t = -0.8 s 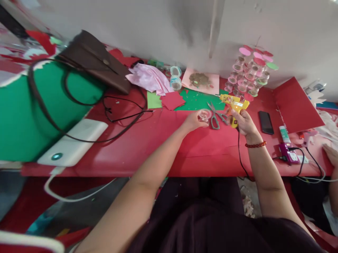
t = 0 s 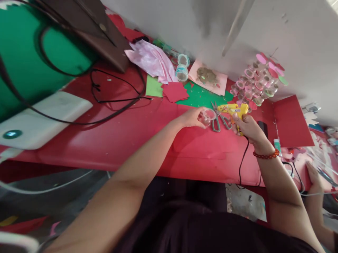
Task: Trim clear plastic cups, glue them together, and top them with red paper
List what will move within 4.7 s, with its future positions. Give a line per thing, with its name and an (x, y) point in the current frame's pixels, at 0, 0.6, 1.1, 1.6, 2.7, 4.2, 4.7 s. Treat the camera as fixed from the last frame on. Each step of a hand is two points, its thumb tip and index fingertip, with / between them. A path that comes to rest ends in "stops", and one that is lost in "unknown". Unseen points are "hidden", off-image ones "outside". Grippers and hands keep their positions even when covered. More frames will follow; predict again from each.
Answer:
yellow hot glue gun: (235, 111) (226, 110) (224, 109) (224, 107) (225, 106) (226, 107) (242, 115)
left hand: (206, 129)/(208, 113) (201, 125)/(203, 113) (203, 127)/(205, 119) stops
right hand: (229, 111)/(231, 124) (219, 110)/(224, 125) (218, 109)/(224, 123) (217, 109)/(225, 123) (219, 108)/(226, 123) (221, 109)/(229, 121) (234, 118)/(237, 128)

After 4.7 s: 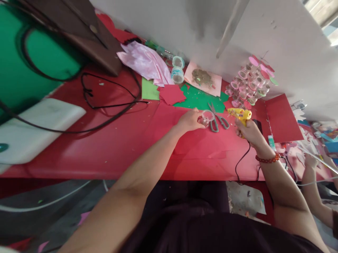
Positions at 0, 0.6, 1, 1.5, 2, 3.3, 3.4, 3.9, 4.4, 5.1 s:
yellow hot glue gun: (241, 115) (237, 139) stops
long translucent glue stick: hidden hidden hidden hidden hidden (148, 9) outside (286, 104) (263, 170) (275, 210)
left hand: (204, 127)/(202, 121) (193, 117)/(197, 114) (187, 109)/(189, 104) (185, 108)/(186, 103) (160, 68)/(166, 67) outside outside (227, 128)/(226, 137) (240, 162)/(240, 167) (265, 188)/(264, 191)
right hand: (232, 118)/(235, 127) (235, 139)/(235, 136) (220, 100)/(223, 100) unknown

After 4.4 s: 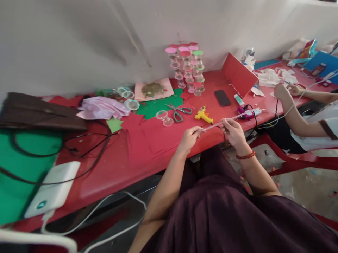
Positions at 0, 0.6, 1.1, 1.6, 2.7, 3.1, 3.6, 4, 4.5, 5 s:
long translucent glue stick: (222, 124) (262, 147) (260, 144) (258, 140) (250, 141) (258, 150) (270, 163) (254, 147) (248, 150) (252, 139)
left hand: (203, 129)/(205, 133) (237, 136)/(241, 139) (254, 150)/(256, 149) (241, 135)/(244, 136) (243, 136)/(247, 138) (248, 148)/(246, 148) (246, 142)/(248, 143) (240, 142)/(239, 144) (239, 146)/(238, 149) (197, 127)/(201, 121)
right hand: (222, 120)/(222, 122) (283, 153)/(284, 158) (251, 154)/(248, 154) (281, 165)/(282, 164) (255, 147)/(252, 145) (252, 152)/(250, 154) (257, 154)/(258, 156) (272, 172)/(271, 177) (247, 148)/(243, 146) (242, 138)/(244, 139)

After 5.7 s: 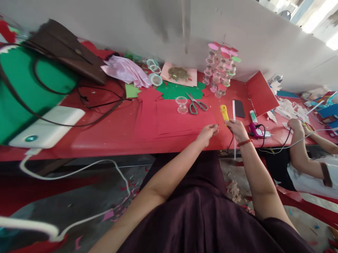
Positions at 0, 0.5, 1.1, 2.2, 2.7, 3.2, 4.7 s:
yellow hot glue gun: (224, 113) (224, 113) (217, 114) (219, 116) (222, 120) (224, 121) (218, 114)
long translucent glue stick: (234, 130) (226, 138) (246, 144) (257, 144) (255, 146) (256, 147) (249, 140)
left hand: (219, 125)/(218, 125) (224, 124)/(223, 125) (221, 125)/(219, 124) (222, 129)/(219, 127) (224, 132)/(221, 130) (225, 134)/(222, 133) (219, 129)/(216, 126)
right hand: (223, 121)/(224, 125) (221, 127)/(221, 130) (240, 136)/(235, 131) (246, 136)/(240, 131) (242, 138)/(238, 134) (243, 139)/(238, 137) (214, 116)/(212, 121)

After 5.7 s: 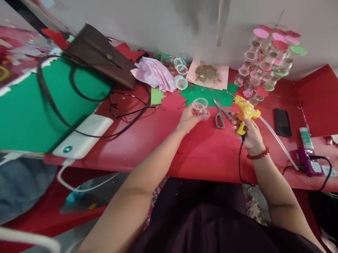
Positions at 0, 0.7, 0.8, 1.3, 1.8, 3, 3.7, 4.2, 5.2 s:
joined clear plastic cups: (200, 108) (205, 109) (205, 110) (208, 113) (208, 114) (208, 114) (207, 113) (206, 111) (203, 109)
yellow hot glue gun: (246, 110) (234, 115) (234, 115) (229, 117) (229, 117) stops
long translucent glue stick: (279, 141) (268, 138) (276, 140) (276, 143) (277, 142) (278, 140) stops
left hand: (209, 116)/(204, 109) (207, 115)/(206, 110) (208, 116)/(206, 111) (209, 117)/(207, 112) (206, 116)/(206, 111) (207, 116)/(205, 110) (208, 115)/(205, 110) (207, 114)/(204, 109) (204, 112)/(202, 108)
right hand: (242, 114)/(236, 117) (228, 119)/(223, 122) (229, 120)/(224, 123) (226, 121)/(223, 126) (225, 121)/(224, 128) (225, 119)/(224, 125) (225, 118)/(227, 128) stops

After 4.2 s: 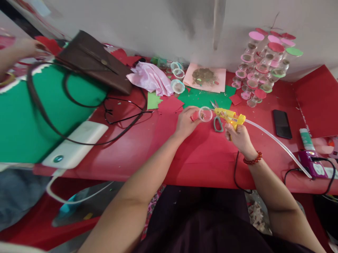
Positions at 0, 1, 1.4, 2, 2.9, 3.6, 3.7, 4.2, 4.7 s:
joined clear plastic cups: (203, 115) (201, 112) (200, 111) (199, 109) (199, 109) (200, 110) (200, 110) (202, 111) (204, 113)
yellow hot glue gun: (230, 118) (229, 118) (229, 119) (228, 120) (226, 121) (224, 123) stops
left hand: (205, 117)/(202, 112) (202, 115)/(200, 112) (201, 114)/(199, 112) (199, 114)/(197, 109) (198, 114)/(196, 109) (199, 114)/(197, 109) (199, 114)/(197, 109) (201, 115)/(199, 110) (202, 116)/(200, 111)
right hand: (224, 121)/(226, 131) (223, 121)/(226, 130) (221, 123)/(225, 131) (220, 124)/(224, 133) (218, 126)/(226, 139) (215, 128)/(221, 137) (215, 129)/(220, 136) stops

